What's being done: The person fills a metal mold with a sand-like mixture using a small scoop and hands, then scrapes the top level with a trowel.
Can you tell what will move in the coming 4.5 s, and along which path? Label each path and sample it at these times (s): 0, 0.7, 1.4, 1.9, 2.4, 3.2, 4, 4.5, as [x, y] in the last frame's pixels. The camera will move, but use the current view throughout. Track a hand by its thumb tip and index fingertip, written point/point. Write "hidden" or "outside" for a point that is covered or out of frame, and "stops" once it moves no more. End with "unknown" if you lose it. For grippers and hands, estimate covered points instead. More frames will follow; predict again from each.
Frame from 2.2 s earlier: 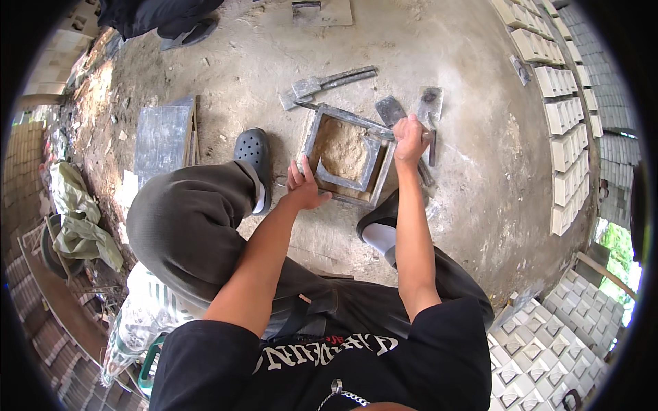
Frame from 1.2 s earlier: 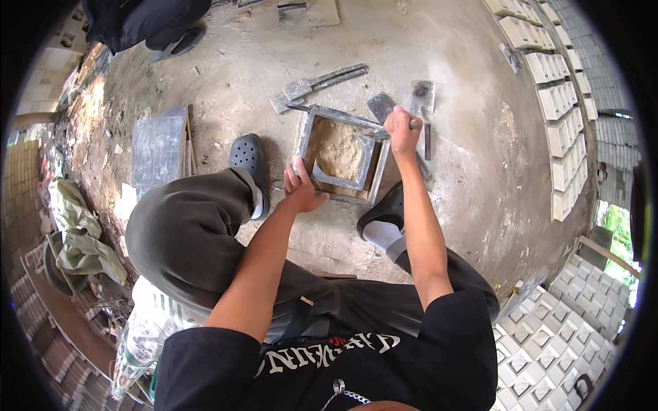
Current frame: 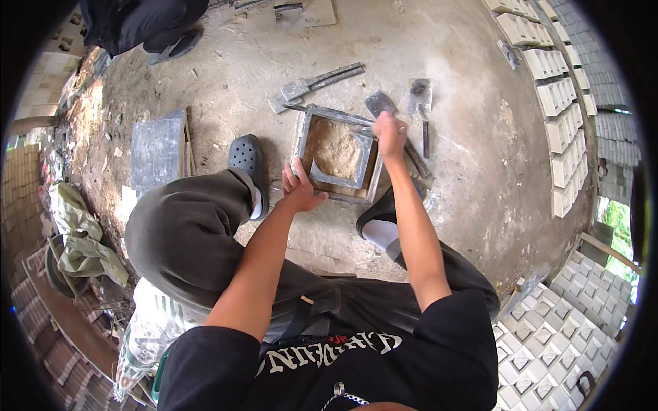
metal hand tamper: [374, 132] [350, 121] [366, 137] [372, 130] [354, 122] [332, 117] [329, 118] [321, 116]
right hand: [386, 109]/[387, 131] [353, 95]/[360, 116] [379, 114]/[382, 136] [382, 108]/[384, 130] [358, 98]/[359, 120] [335, 93]/[338, 113] [328, 97]/[335, 118] [322, 104]/[326, 122]

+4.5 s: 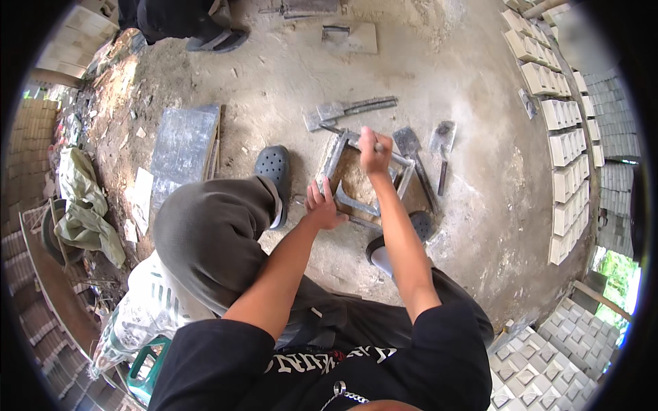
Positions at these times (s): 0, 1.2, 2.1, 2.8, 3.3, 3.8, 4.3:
left hand: [345, 220]/[321, 181] [332, 211]/[318, 174] [338, 143]/[346, 128] [345, 135]/[361, 127] [314, 134]/[326, 126] [328, 141]/[337, 117] [340, 148]/[341, 120]
right hand: [365, 133]/[364, 151] [378, 134]/[376, 153] [382, 132]/[384, 151] [371, 131]/[372, 149] [374, 135]/[379, 154] [387, 124]/[379, 142] [365, 131]/[368, 152]

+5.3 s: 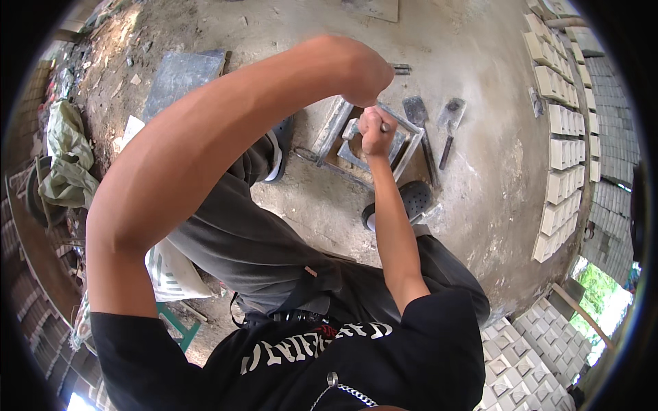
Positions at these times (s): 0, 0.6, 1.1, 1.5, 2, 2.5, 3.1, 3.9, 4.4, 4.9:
metal hand tamper: [360, 127] [348, 146] [347, 151] [339, 156] [339, 152] [340, 155] [348, 141] [351, 147] [360, 135] [342, 138]
right hand: [368, 111]/[371, 129] [347, 129]/[347, 139] [347, 139]/[345, 149] [341, 142]/[343, 154] [346, 140]/[346, 153] [353, 141]/[350, 156] [351, 125]/[348, 135] [360, 134]/[359, 150] [369, 117]/[369, 137] [334, 121]/[338, 138]

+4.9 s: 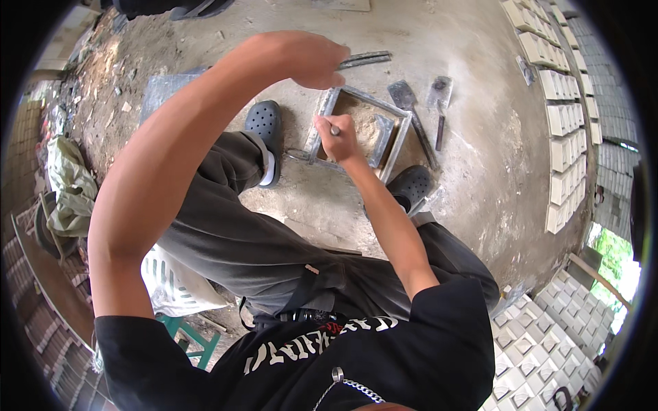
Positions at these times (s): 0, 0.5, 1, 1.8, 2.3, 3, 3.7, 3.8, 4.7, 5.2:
metal hand tamper: [331, 134] [332, 148] [335, 145] [338, 148] [353, 162] [349, 171] [343, 155] [339, 158] [342, 148] [345, 157]
left hand: [342, 81]/[343, 55] [343, 80]/[343, 58] [342, 83]/[343, 60] [343, 85]/[345, 62] [341, 87]/[340, 64] [342, 89]/[339, 66] [349, 90]/[344, 69] [346, 92]/[342, 70] [351, 95]/[352, 72] [349, 95]/[350, 69]
right hand: [321, 118]/[327, 134] [323, 138]/[328, 151] [334, 133]/[339, 148] [345, 129]/[349, 145] [359, 149]/[364, 167] [340, 161]/[348, 170] [346, 141]/[352, 156] [343, 143]/[350, 159] [350, 129]/[357, 151] [350, 137]/[357, 158]

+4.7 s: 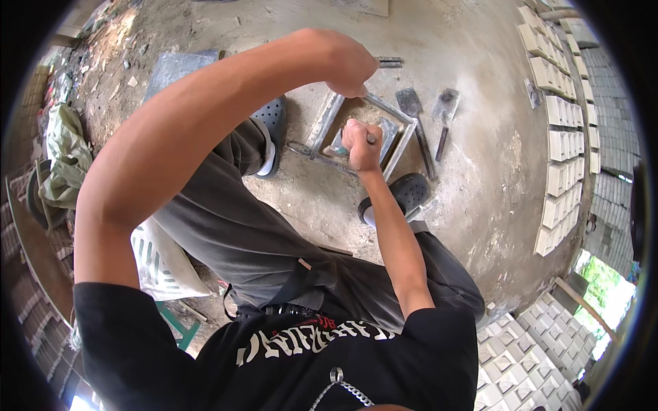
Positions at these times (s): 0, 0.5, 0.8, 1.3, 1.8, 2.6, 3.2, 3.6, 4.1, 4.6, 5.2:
metal hand tamper: [344, 145] [347, 155] [340, 157] [339, 155] [336, 151] [341, 151] [327, 167] [327, 161] [355, 165] [361, 165] [344, 156]
right hand: [354, 128]/[359, 150] [354, 136]/[358, 157] [350, 139]/[353, 158] [345, 139]/[345, 155] [341, 136]/[338, 149] [347, 140]/[349, 158] [311, 179]/[321, 187] [308, 167]/[317, 176] [354, 156]/[358, 170] [364, 145]/[366, 164] [346, 143]/[349, 158]

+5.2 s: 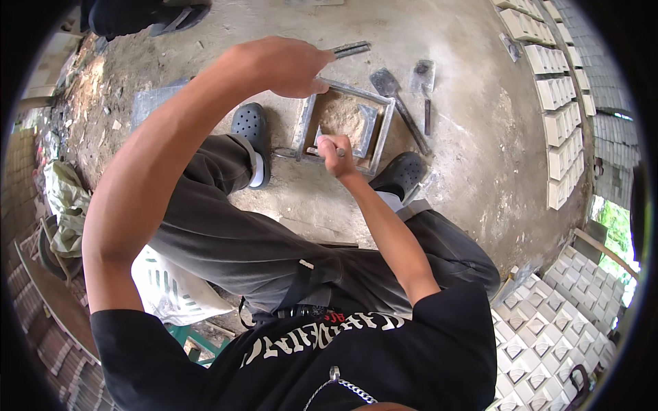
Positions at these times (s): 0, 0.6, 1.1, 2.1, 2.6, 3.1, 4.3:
metal hand tamper: [322, 151] [328, 173] [325, 173] [328, 164] [332, 170] [347, 151] [329, 154]
left hand: [321, 86]/[324, 58] [310, 92]/[318, 63] [309, 93]/[318, 65] [311, 94]/[319, 65] [309, 94]/[315, 65] [314, 89]/[319, 62] [317, 90]/[321, 61]
right hand: [321, 138]/[328, 152] [304, 189]/[317, 196] [305, 194]/[314, 198] [312, 181]/[322, 187] [319, 179]/[326, 185] [355, 134]/[359, 153] [332, 139]/[340, 154]

